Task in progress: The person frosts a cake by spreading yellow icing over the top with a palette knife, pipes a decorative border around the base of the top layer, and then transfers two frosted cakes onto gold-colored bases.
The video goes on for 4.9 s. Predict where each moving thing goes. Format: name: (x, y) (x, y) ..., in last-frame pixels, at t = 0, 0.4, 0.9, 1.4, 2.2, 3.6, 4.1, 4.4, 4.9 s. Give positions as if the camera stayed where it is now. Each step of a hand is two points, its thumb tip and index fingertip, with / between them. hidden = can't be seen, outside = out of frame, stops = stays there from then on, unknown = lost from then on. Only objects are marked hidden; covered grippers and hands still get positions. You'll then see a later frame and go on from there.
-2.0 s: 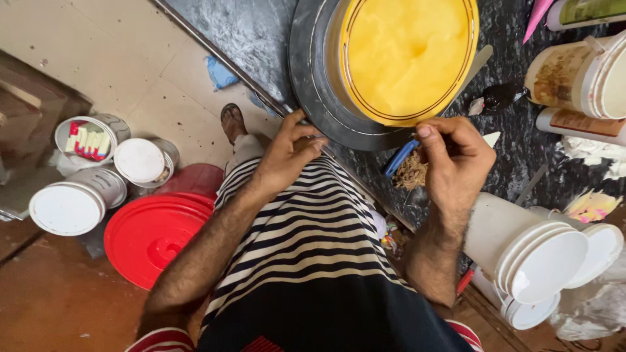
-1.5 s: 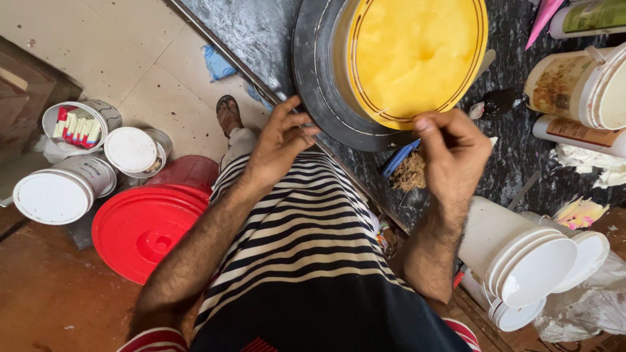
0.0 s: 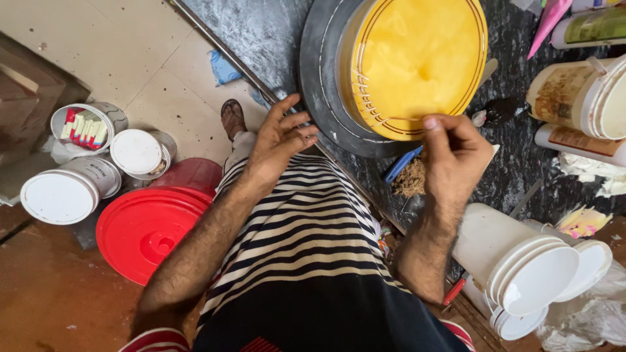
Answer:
thin wooden toothpick: (418, 119) (397, 130) (395, 130) (396, 131) hidden (395, 130) (395, 129) hidden hidden
right hand: (423, 121)/(421, 124) (416, 127)/(414, 128) (411, 128)/(411, 129) (410, 130)/(409, 128) (411, 128)/(410, 128) (407, 130)/(407, 131) (408, 129)/(407, 131) stops

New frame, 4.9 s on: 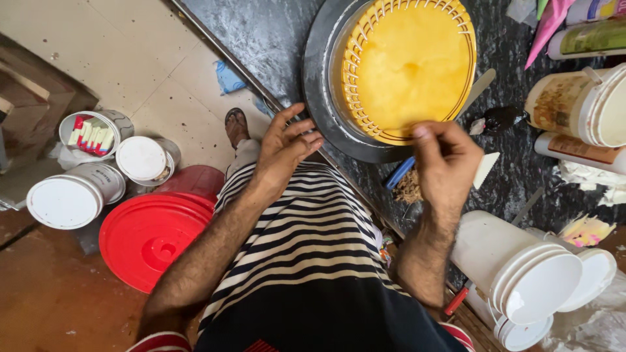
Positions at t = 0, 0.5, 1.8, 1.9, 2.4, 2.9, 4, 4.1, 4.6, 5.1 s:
round yellow glazed cake: (408, 68) (411, 69) (415, 67) (413, 65) (413, 64) (415, 63) (416, 66) stops
thin wooden toothpick: hidden hidden hidden (400, 135) (404, 132) hidden hidden (414, 133) (423, 133) (434, 128)
left hand: (306, 143)/(301, 106) (304, 138)/(293, 99) (302, 133)/(288, 91) (304, 134)/(292, 94) (300, 132)/(285, 90) (306, 133)/(292, 94) (299, 127)/(284, 89) (302, 128)/(290, 92) (300, 129)/(287, 93) (297, 136)/(285, 105)
right hand: (412, 133)/(410, 135) (418, 131)/(416, 133) (432, 126)/(428, 130) (414, 135)/(412, 136) (413, 133)/(413, 135) (414, 131)/(414, 135) (422, 129)/(420, 132) (432, 126)/(428, 129) (440, 127)/(436, 130) (438, 130)/(435, 135)

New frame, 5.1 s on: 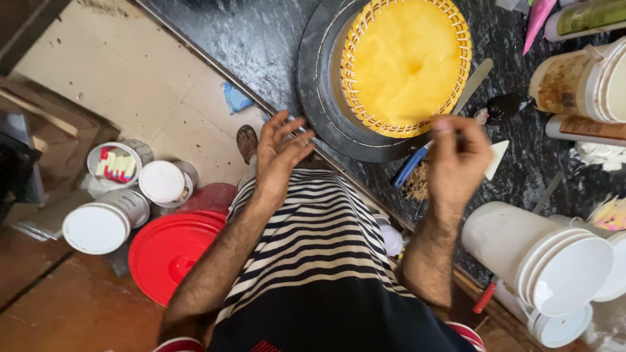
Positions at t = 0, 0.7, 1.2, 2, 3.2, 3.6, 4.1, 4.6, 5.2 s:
thin wooden toothpick: (424, 122) (433, 235) (519, 155) (521, 135) hidden hidden hidden hidden hidden
small white glaze bucket: hidden outside outside outside outside outside outside (173, 26) (334, 243)
round white bucket lid: hidden outside outside outside outside outside outside (174, 17) (354, 258)
left hand: (297, 145)/(284, 117) (417, 234)/(411, 234) (434, 202)/(450, 179) (432, 189)/(436, 184) outside outside outside outside (302, 228)/(320, 205)
right hand: (429, 124)/(427, 128) (439, 235)/(438, 231) (526, 157)/(516, 153) (506, 157)/(512, 149) outside outside outside (203, 45)/(231, 52) (355, 268)/(354, 269)

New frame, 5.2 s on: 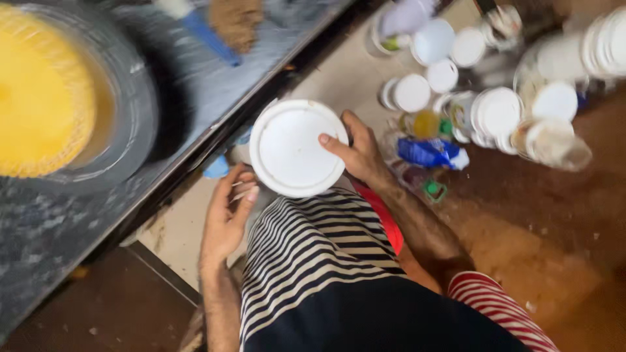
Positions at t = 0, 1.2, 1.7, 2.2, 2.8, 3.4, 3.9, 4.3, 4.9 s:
small white glaze bucket: (299, 152) (455, 113) hidden hidden hidden hidden hidden hidden hidden
round white bucket lid: (298, 148) (469, 108) hidden hidden hidden hidden hidden hidden hidden
square gold cake board: hidden hidden hidden hidden hidden hidden hidden (241, 152) (200, 248)
left hand: (252, 197)/(238, 169) (248, 106)/(204, 112) unknown
right hand: (322, 141)/(334, 136) (448, 109)/(447, 113) (432, 91)/(434, 95) (443, 77)/(447, 78) (344, 94)/(343, 90) (257, 133)/(253, 129) (246, 126)/(244, 125) (256, 136)/(250, 137) (248, 197)/(247, 201)

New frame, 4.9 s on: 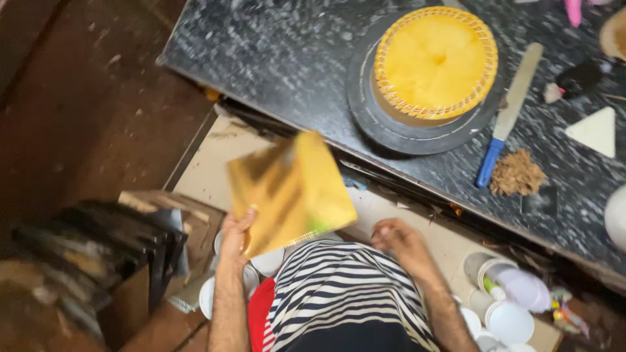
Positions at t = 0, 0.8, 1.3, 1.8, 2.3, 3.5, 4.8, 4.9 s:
round yellow glazed cake: (435, 65) (435, 65) (435, 65) (435, 65) (435, 65) (349, 78) (281, 81) (279, 82)
square gold cake board: (291, 194) (273, 90) (274, 89) (274, 89) (274, 89) (274, 89) (294, 98) (293, 98)
blue-handled palette knife: (510, 113) (510, 113) (526, 119) (536, 99) (483, 107) (351, 128) (264, 112) (264, 113)
left hand: (260, 212)/(257, 199) (313, 137)/(299, 125) (340, 112)/(335, 100) (349, 111)/(338, 91) (347, 118)/(337, 99) (262, 98)/(305, 91) (239, 118)/(245, 120) (237, 121)/(243, 123)
right hand: (384, 229)/(378, 229) (497, 176)/(509, 165) (471, 165)/(502, 149) (502, 174)/(509, 156) (465, 167)/(479, 152) (375, 165)/(384, 140) (295, 156)/(305, 143) (295, 157)/(307, 144)

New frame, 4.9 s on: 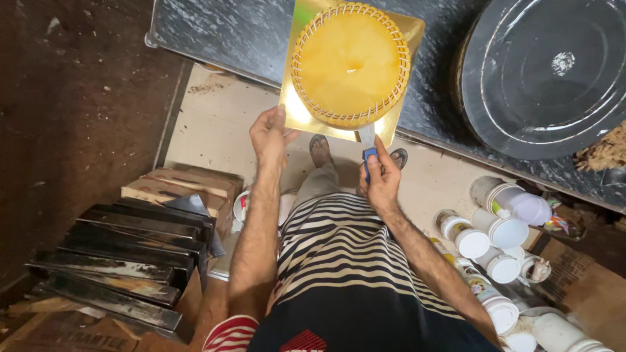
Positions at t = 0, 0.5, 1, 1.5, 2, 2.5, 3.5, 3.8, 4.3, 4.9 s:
round yellow glazed cake: (350, 66) (346, 62) (345, 58) (343, 59) (342, 58) (340, 69) (329, 56) (336, 41) stops
crumpled brown rag: (604, 152) (604, 152) (604, 152) (604, 152) (604, 152) (604, 152) (604, 152) (604, 152) (618, 150) outside
square gold cake board: (349, 72) (343, 66) (341, 63) (340, 65) (338, 64) (338, 73) (332, 67) (332, 49) stops
blue-handled palette knife: (367, 136) (364, 127) (366, 119) (364, 120) (370, 123) (371, 124) (434, 212) (619, 244) outside outside
left hand: (280, 110)/(284, 109) (283, 114)/(286, 113) (284, 111)/(288, 107) (284, 111)/(294, 112) (282, 112)/(292, 108) (282, 112)/(290, 106) (270, 115)/(277, 114) (428, 175)/(427, 170) (623, 162)/outside outside
right hand: (369, 154)/(376, 133) (370, 149)/(373, 129) (369, 136)/(368, 137) (368, 135)/(366, 142) (375, 141)/(372, 146) (379, 149)/(377, 153) (463, 270)/(459, 254) (558, 296)/(562, 292) outside outside/(620, 242)

